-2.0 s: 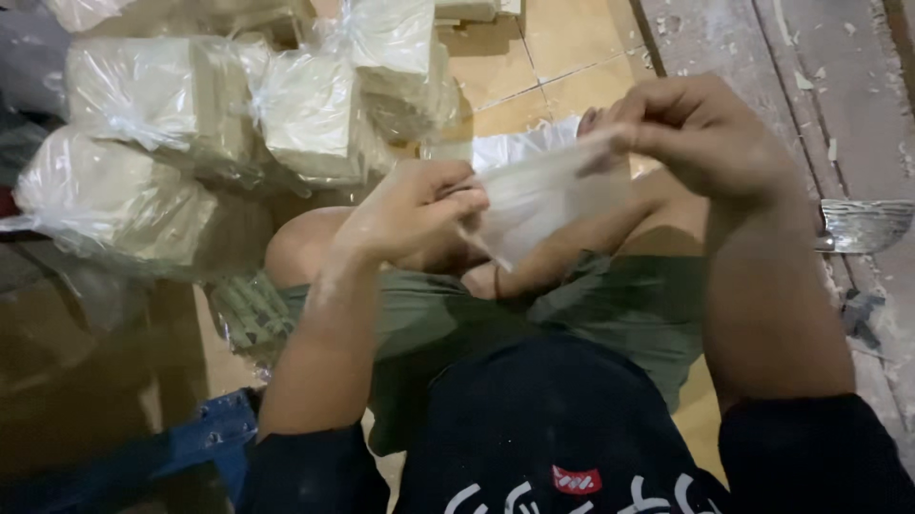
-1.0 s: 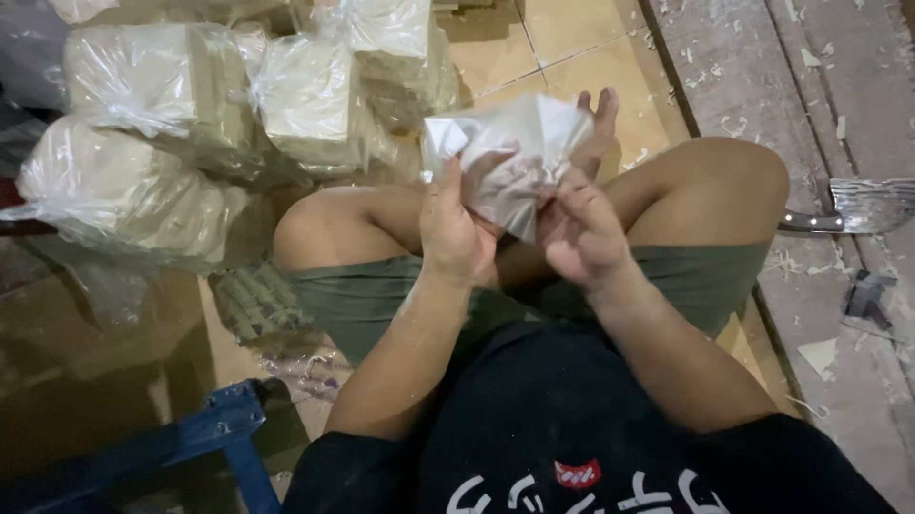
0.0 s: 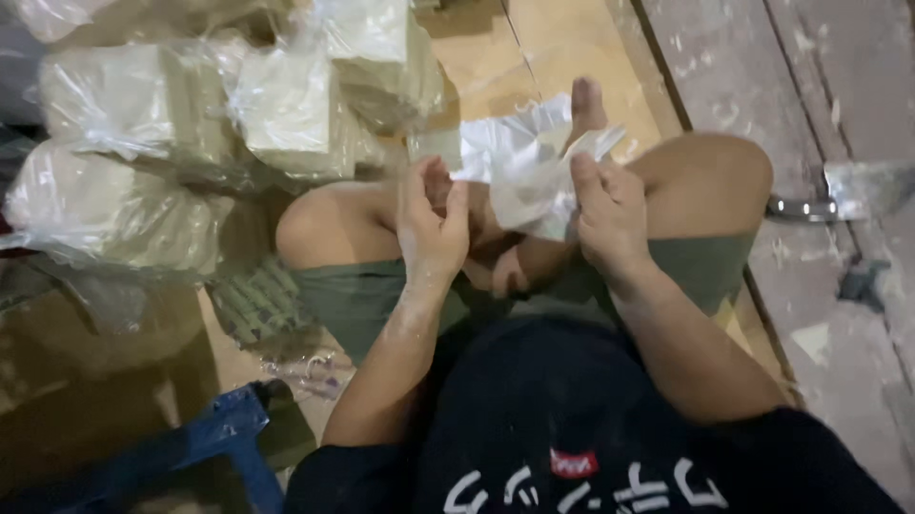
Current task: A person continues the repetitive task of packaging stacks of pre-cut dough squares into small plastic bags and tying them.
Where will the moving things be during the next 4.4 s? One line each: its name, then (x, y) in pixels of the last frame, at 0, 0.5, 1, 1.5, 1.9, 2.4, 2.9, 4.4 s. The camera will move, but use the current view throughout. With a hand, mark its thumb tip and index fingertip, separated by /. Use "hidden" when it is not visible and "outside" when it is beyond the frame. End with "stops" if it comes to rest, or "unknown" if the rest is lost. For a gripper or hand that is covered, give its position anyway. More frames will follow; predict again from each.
small clear plastic bag: (550, 186) (585, 186) (560, 154) (555, 98) (542, 79) (546, 91) (556, 120) (523, 70)
stack of dough squares: hidden hidden hidden outside outside outside outside (533, 57)
left hand: (462, 186)/(442, 163) (569, 210)/(566, 200) (525, 137)/(527, 147) outside outside outside (446, 5)/outside (517, 53)/(508, 27)
right hand: (576, 157)/(569, 189) (564, 182)/(567, 210) (593, 103)/(588, 107) (575, 103)/(585, 101) (567, 99)/(567, 81) (575, 88)/(582, 82) (592, 73)/(612, 80) (519, 114)/(513, 130)

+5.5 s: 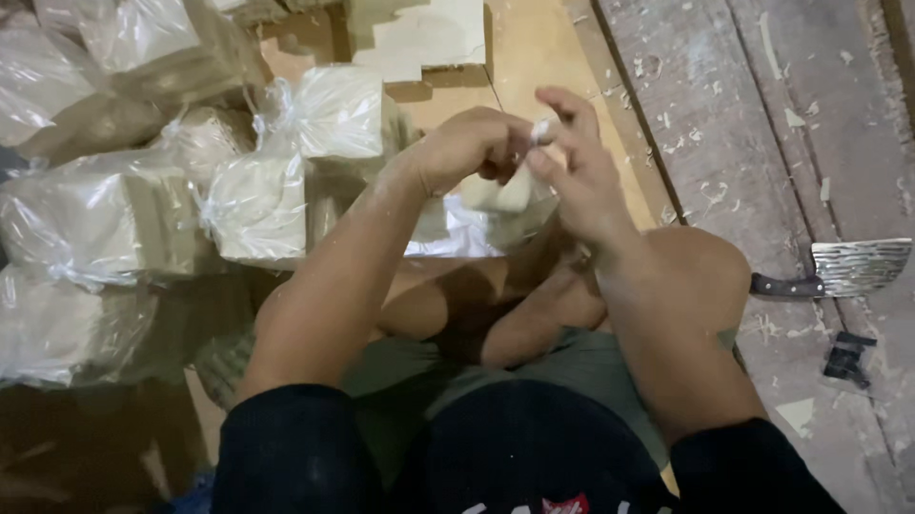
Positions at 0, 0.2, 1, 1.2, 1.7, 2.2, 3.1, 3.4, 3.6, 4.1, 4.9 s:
small clear plastic bag: (508, 178) (512, 178) (504, 170) (509, 165) (500, 159) (514, 161) (513, 161) (510, 161) (513, 161) (520, 143) (239, 197)
stack of dough squares: (503, 186) (512, 189) (504, 173) (509, 169) (500, 163) (514, 166) (513, 165) (510, 166) (513, 166) (521, 147) (242, 199)
left hand: (521, 139)/(545, 151) (510, 152)/(516, 132) (515, 128)/(509, 136) (472, 164)/(485, 128) (505, 165)/(499, 132) (459, 130)/(459, 139) (504, 123)/(505, 133) (511, 111)/(495, 122) (491, 140)/(490, 122) (513, 170)/(504, 137) (183, 244)/(164, 173)
right hand: (525, 159)/(518, 141) (512, 152)/(506, 103) (527, 122)/(522, 125) (574, 106)/(563, 80) (511, 125)/(515, 137) (571, 126)/(573, 128) (519, 118)/(513, 112) (516, 117)/(517, 120) (539, 124)/(545, 122) (506, 150)/(508, 120) (474, 227)/(477, 210)

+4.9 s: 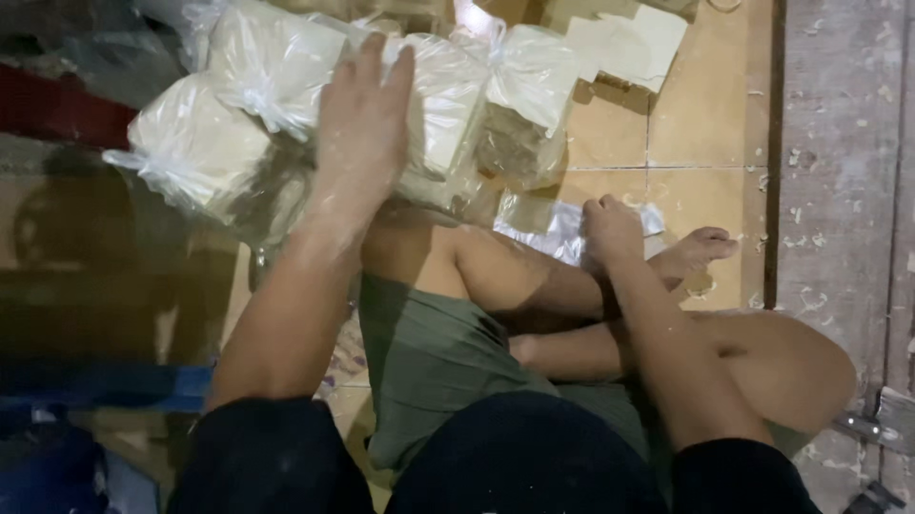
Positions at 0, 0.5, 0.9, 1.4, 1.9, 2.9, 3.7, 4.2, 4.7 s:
bunch of flat plastic bags: (565, 228) (561, 228) (611, 200) (686, 165) (649, 204) (598, 190) (592, 241) (643, 296) (631, 283)
left hand: (374, 119)/(403, 44) (538, 202)/(557, 174) (607, 200)/(621, 150) (634, 145)/(660, 137) (629, 150)/(635, 162) (709, 205)/(627, 171) (647, 216)/(597, 210) (666, 358)/(653, 308) (642, 315)/(633, 313)
right hand: (582, 230)/(591, 215) (601, 237)/(613, 224) (652, 173)/(660, 183) (790, 157)/(799, 161) (820, 157)/(804, 142) (695, 189)/(694, 195) (709, 266)/(717, 244) (659, 297)/(764, 275) (659, 315)/(718, 298)

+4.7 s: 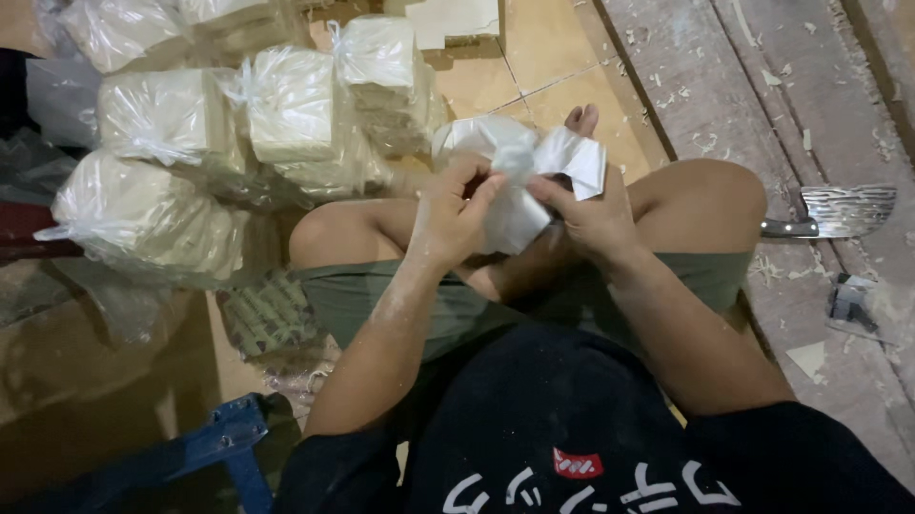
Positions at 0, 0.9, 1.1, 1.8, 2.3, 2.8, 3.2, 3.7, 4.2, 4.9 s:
bunch of flat plastic bags: (529, 186) (483, 133) (449, 116) (479, 155) (487, 136) stops
small clear plastic bag: hidden hidden hidden outside (585, 36) (536, 42) (536, 54) (584, 20) (596, 39) (514, 27)
stack of dough squares: hidden hidden hidden hidden (410, 13) (424, 9) outside outside (590, 61) (520, 5)
left hand: (499, 173)/(497, 178) (383, 92)/(391, 91) (350, 62)/(360, 61) (436, 138)/(439, 138) outside outside/(385, 12) outside outside (589, 87)/(606, 19) (487, 14)/(490, 19)
right hand: (527, 177)/(571, 146) (501, 148)/(519, 127) (520, 119)/(531, 113) outside outside/(612, 28) (561, 49)/(566, 43) (578, 29)/(584, 46) outside/(593, 18) outside/(641, 2) (533, 90)/(527, 123)

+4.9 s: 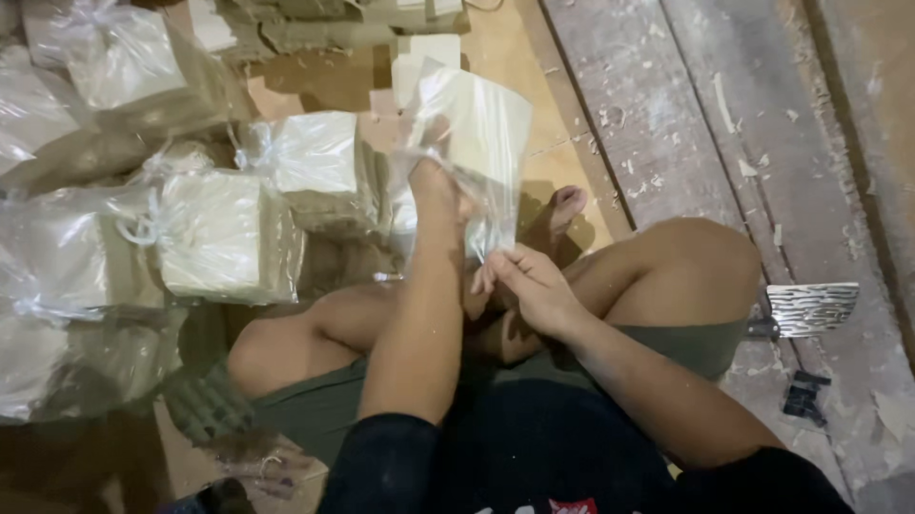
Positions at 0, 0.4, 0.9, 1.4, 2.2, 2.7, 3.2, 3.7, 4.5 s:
small clear plastic bag: (472, 157) (476, 166) (472, 168) (470, 183) (473, 160) (474, 149) (468, 149) (487, 160) (491, 156)
stack of dough squares: (479, 128) (487, 159) (476, 169) (472, 197) (473, 174) (477, 160) (469, 161) (488, 170) (495, 165)
left hand: (443, 130)/(449, 125) (447, 139)/(457, 137) (445, 150)/(470, 142) (474, 147)/(492, 133) (480, 136)/(484, 157) (449, 157)/(451, 143) (487, 166)/(472, 132) (435, 148)/(436, 162) (476, 147)/(480, 135)
right hand: (488, 246)/(482, 278) (489, 188)/(492, 205) (507, 172)/(508, 191) (495, 171)/(493, 173) (480, 148)/(488, 135) (546, 109)/(534, 99) (489, 143)/(488, 140) (541, 136)/(543, 138) (489, 134)/(473, 105)

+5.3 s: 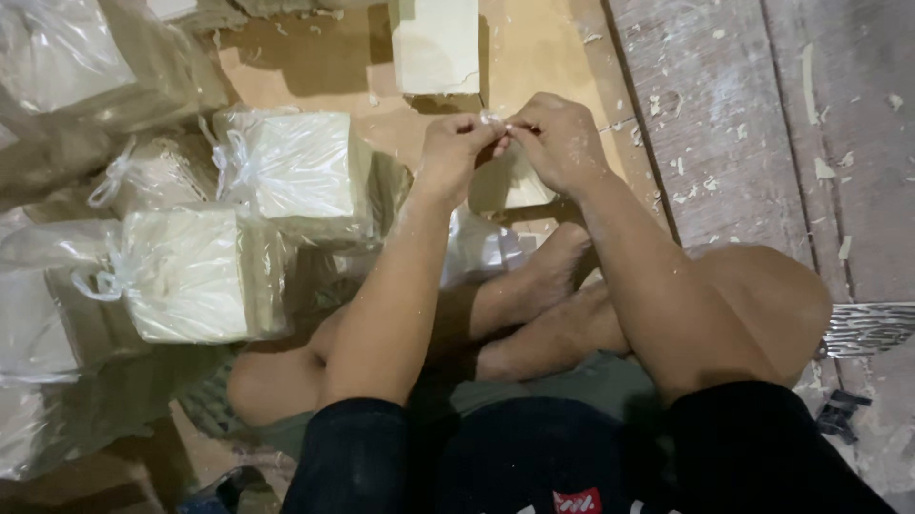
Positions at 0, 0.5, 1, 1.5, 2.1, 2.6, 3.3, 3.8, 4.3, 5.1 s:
bunch of flat plastic bags: (479, 246) (479, 246) (472, 251) (455, 275) (487, 385) (437, 408) (516, 318) (503, 321) (475, 282) (478, 275)
small clear plastic bag: (510, 174) (516, 165) (540, 75) (541, 145) stops
stack of dough squares: (510, 180) (517, 169) (540, 76) (542, 143) stops
left hand: (501, 129)/(499, 140) (503, 156)/(466, 137) (440, 218)/(442, 215) (426, 254)/(425, 254) (466, 355)/(466, 286) (325, 348)/(338, 332) (487, 325)/(447, 283) (461, 307)/(464, 307) (348, 304)/(354, 301) (288, 242)/(300, 230)
right hand: (513, 132)/(510, 131) (545, 140)/(565, 139) (556, 99)/(566, 77) (496, 271)/(479, 252) (509, 350)/(512, 349) (661, 277)/(607, 264) (499, 269)/(506, 292) (495, 318)/(528, 353) (576, 257)/(598, 245) (539, 253)/(568, 266)

